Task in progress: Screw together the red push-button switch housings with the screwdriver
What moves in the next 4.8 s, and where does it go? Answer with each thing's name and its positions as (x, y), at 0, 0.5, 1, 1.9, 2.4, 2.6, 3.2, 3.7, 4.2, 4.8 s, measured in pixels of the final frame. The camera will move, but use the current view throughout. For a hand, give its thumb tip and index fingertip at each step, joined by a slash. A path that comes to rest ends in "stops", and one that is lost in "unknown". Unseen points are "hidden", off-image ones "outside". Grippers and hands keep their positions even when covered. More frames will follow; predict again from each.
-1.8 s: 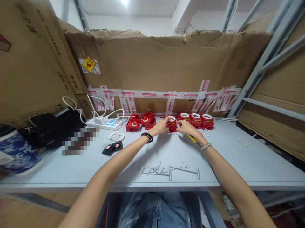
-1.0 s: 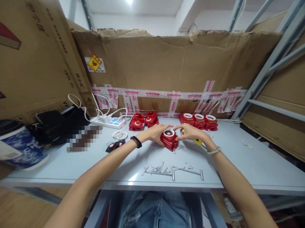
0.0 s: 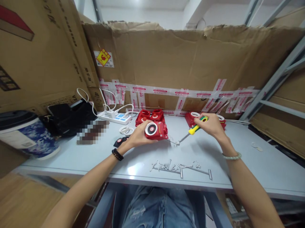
red switch housing with white ring: (156, 130) (156, 129) (155, 128) (154, 128) (153, 126) (156, 129) (160, 133) (159, 133) (160, 132) (151, 125)
yellow and green screwdriver: (194, 129) (189, 125) (189, 124) (185, 124) (195, 123) (198, 130) (179, 134) (179, 134) (177, 134) (174, 139)
metal T-handle wrench: (173, 142) (173, 142) (173, 142) (173, 142) (173, 142) (173, 142) hidden hidden hidden (166, 139)
left hand: (157, 141)/(154, 125) (158, 140)/(154, 124) (158, 140)/(154, 123) (156, 137)/(153, 122) (156, 136)/(152, 121) (158, 139)/(155, 121) (159, 139)/(158, 124) (157, 136)/(159, 124) (159, 139)/(158, 124) (155, 133)/(150, 119)
right hand: (196, 120)/(198, 123) (194, 118)/(195, 120) (194, 116)/(196, 120) (188, 121)/(190, 121) (197, 116)/(200, 112) (186, 119)/(188, 118) (172, 136)/(177, 140) (174, 136)/(174, 138) (172, 136)/(175, 138) (172, 142)/(173, 142)

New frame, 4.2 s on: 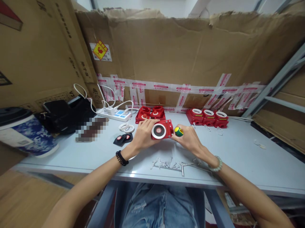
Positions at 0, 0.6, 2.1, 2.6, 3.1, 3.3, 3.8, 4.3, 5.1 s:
red switch housing with white ring: (161, 130) (152, 122) (164, 139) stops
yellow and green screwdriver: (179, 132) (176, 137) (188, 123) (186, 126) (180, 123) (176, 124) (179, 124) (182, 126) (182, 128)
metal T-handle wrench: hidden (167, 136) (193, 159) stops
left hand: (160, 137)/(160, 122) (156, 131)/(151, 116) (170, 147)/(168, 130) stops
right hand: (174, 134)/(177, 135) (174, 140)/(175, 139) (187, 105)/(191, 112) (186, 109)/(189, 116) (175, 111)/(182, 114) (172, 121)/(175, 120) (174, 115)/(179, 116) (179, 122)/(178, 118) (178, 118)/(182, 114)

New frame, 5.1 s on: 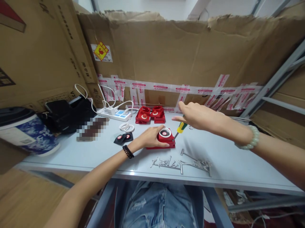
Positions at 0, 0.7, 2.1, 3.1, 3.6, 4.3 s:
yellow and green screwdriver: (181, 127) (180, 127) (180, 123) (178, 135) stops
right hand: (177, 118)/(181, 114) (177, 125)/(176, 115) (178, 123)/(175, 115) (173, 141)/(175, 141) (173, 143)/(174, 140) (175, 140)/(174, 142)

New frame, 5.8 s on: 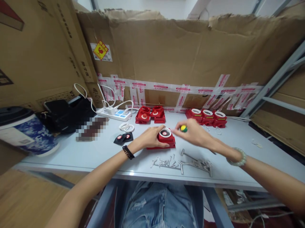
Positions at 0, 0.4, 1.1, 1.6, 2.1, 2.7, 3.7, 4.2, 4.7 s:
yellow and green screwdriver: (184, 129) (181, 119) (178, 119) (174, 118) (175, 118) stops
right hand: (172, 131)/(177, 136) (185, 93)/(184, 106) (181, 96)/(180, 108) (168, 106)/(175, 110) (171, 112)/(178, 113) (174, 113)/(178, 114) (174, 111)/(178, 110) (176, 117)/(172, 112) (176, 120)/(169, 110)

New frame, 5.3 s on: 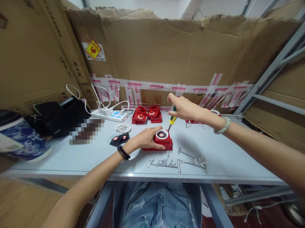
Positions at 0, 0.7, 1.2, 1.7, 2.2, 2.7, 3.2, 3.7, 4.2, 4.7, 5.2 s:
yellow and green screwdriver: (173, 118) (173, 118) (174, 119) (173, 116) (173, 113) (189, 131) (174, 127) (174, 126) (172, 125) (183, 127) hidden
right hand: (170, 113)/(169, 105) (168, 109)/(172, 102) (171, 114)/(170, 105) (172, 113)/(171, 105) (172, 111)/(171, 102) (171, 129)/(171, 129) (170, 132)/(166, 131) (169, 131)/(167, 131) (171, 128)/(168, 129) (178, 128)/(176, 127) (192, 193)/(194, 200)

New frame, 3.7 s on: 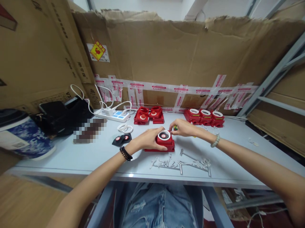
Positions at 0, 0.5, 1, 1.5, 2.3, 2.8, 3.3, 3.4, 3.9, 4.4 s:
yellow and green screwdriver: (176, 128) (175, 126) (185, 129) hidden hidden hidden hidden (198, 199) (194, 171) (186, 124)
left hand: (167, 150)/(165, 136) (167, 150)/(165, 135) (167, 150)/(166, 134) (167, 150)/(165, 135) (167, 150)/(166, 135) (168, 150)/(166, 135) (168, 150)/(166, 135) (168, 150)/(166, 135) (169, 148)/(166, 132) (163, 148)/(162, 126)
right hand: (171, 133)/(170, 133) (173, 129)/(171, 130) (180, 130)/(178, 129) (194, 197)/(196, 204) unknown

